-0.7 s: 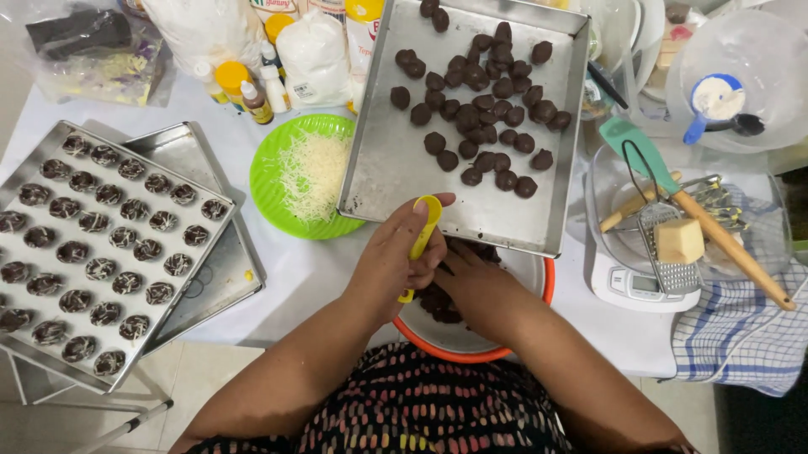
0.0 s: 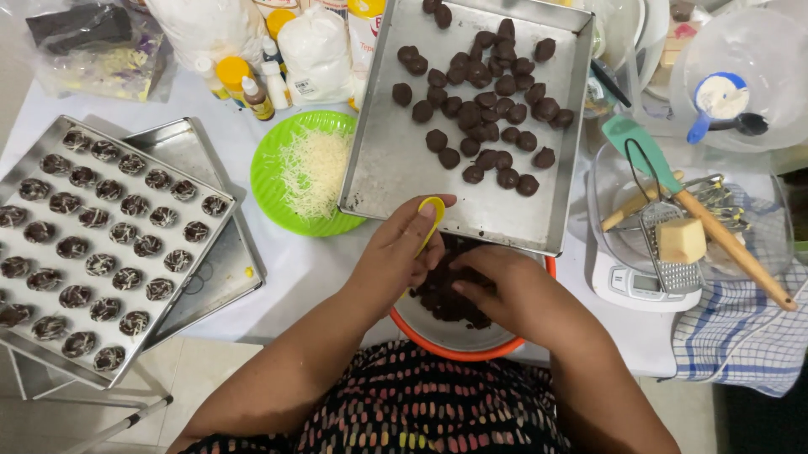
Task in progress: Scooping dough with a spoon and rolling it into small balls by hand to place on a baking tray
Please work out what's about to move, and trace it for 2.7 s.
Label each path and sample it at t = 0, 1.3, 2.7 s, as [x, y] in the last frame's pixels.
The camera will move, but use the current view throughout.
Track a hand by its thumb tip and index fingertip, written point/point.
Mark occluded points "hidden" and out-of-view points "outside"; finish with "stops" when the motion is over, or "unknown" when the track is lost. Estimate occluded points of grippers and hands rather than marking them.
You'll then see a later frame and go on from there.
yellow measuring spoon: [425, 231] [446, 268] [440, 252]
small portion of chocolate dough: hidden [476, 239] [455, 225]
left hand: [431, 204]/[455, 204] [464, 228]/[485, 239] [444, 209]/[465, 236]
right hand: [460, 287]/[453, 264] [473, 246]/[473, 219] [501, 237]/[474, 211]

